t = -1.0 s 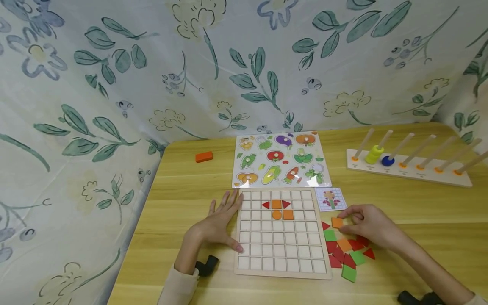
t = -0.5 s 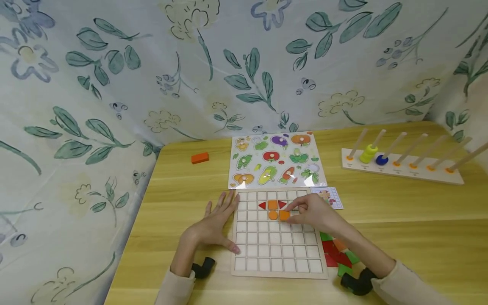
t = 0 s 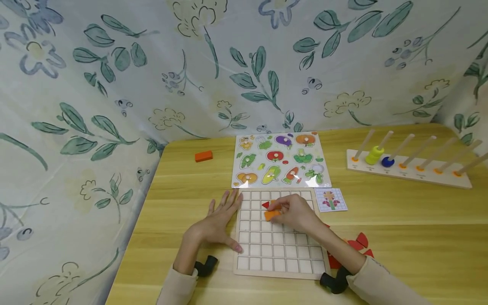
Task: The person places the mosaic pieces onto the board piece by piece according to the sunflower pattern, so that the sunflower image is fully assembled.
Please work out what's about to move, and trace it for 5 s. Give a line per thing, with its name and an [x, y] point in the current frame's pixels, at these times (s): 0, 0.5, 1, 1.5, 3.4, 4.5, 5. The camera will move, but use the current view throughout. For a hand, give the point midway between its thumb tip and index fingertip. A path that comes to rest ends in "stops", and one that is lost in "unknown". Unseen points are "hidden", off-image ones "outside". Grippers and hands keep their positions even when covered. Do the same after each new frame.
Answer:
red triangle tile: [369, 253] [369, 253] [369, 253] [369, 253] [367, 243] [367, 234] [353, 225]
red quarter-circle tile: [362, 239] [362, 239] [362, 239] [362, 239] [360, 233] [355, 230] [355, 230]
right hand: [273, 217] [271, 217] [271, 216] [268, 217] [374, 243] [372, 238] [358, 226]

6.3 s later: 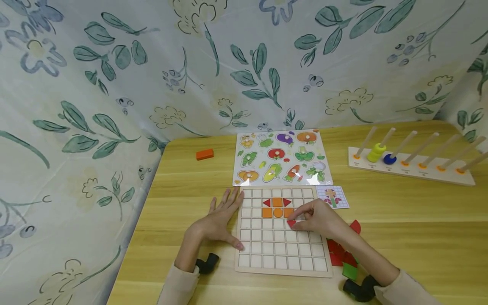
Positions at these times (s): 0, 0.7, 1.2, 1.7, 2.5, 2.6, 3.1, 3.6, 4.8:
orange square tile: [345, 244] [345, 244] [345, 244] [345, 242] [347, 234] [346, 234] [347, 233] [337, 220] [281, 223]
right hand: [294, 225] [290, 224] [299, 220] [345, 237] [352, 237] [352, 237] [352, 237] [343, 223] [286, 225]

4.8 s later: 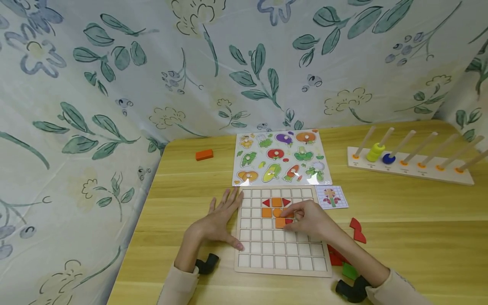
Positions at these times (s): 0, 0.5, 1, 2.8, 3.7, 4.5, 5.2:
right hand: [286, 224] [283, 226] [282, 225] [333, 222] [334, 223] [337, 225] [338, 224]

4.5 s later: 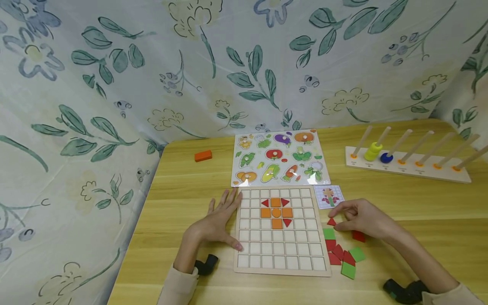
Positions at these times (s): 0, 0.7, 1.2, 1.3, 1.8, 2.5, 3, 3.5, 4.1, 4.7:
red triangle tile: [331, 222] [331, 220] [313, 218] [301, 217] [268, 223] stops
right hand: [336, 224] [337, 224] [318, 220] [307, 220] [273, 225] [271, 226] [271, 226] [271, 226] [271, 225] [312, 219]

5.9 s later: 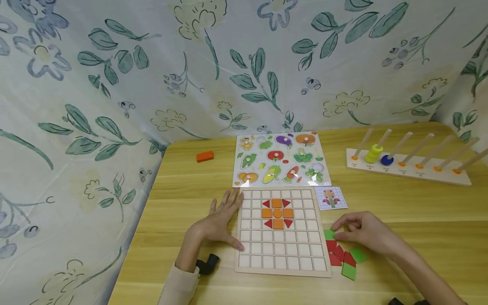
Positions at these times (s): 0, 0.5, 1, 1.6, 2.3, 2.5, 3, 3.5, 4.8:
green square tile: [329, 235] [329, 233] [332, 229] [333, 227] [329, 222] [317, 222] [286, 233] [280, 237] [277, 235]
right hand: [338, 234] [337, 231] [338, 229] [340, 231] [335, 225] [323, 225] [290, 235] [286, 239] [281, 238]

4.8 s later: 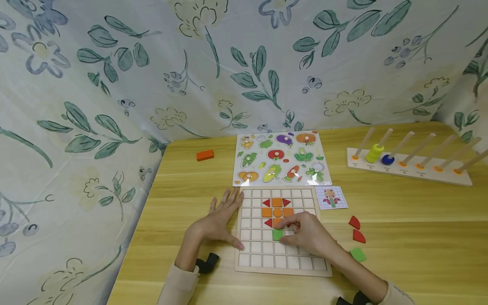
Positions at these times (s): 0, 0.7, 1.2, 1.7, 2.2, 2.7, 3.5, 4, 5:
green square tile: [358, 255] [358, 255] [358, 255] [357, 255] [356, 247] [358, 248] [359, 243] [359, 243] [309, 238]
green square tile: [348, 271] [348, 271] [348, 271] [348, 271] [348, 271] [346, 264] [346, 251] [346, 251] hidden
red quarter-circle tile: [358, 236] [358, 236] [358, 236] [358, 236] hidden hidden [357, 229] [359, 226] [363, 224]
red quarter-circle tile: [349, 259] [349, 259] [349, 259] [349, 259] [348, 250] [349, 252] [347, 241] [347, 241] hidden
right hand: [282, 237] [282, 238] [315, 233] [360, 253] [356, 253] [355, 255] [365, 247] [367, 246] [316, 242]

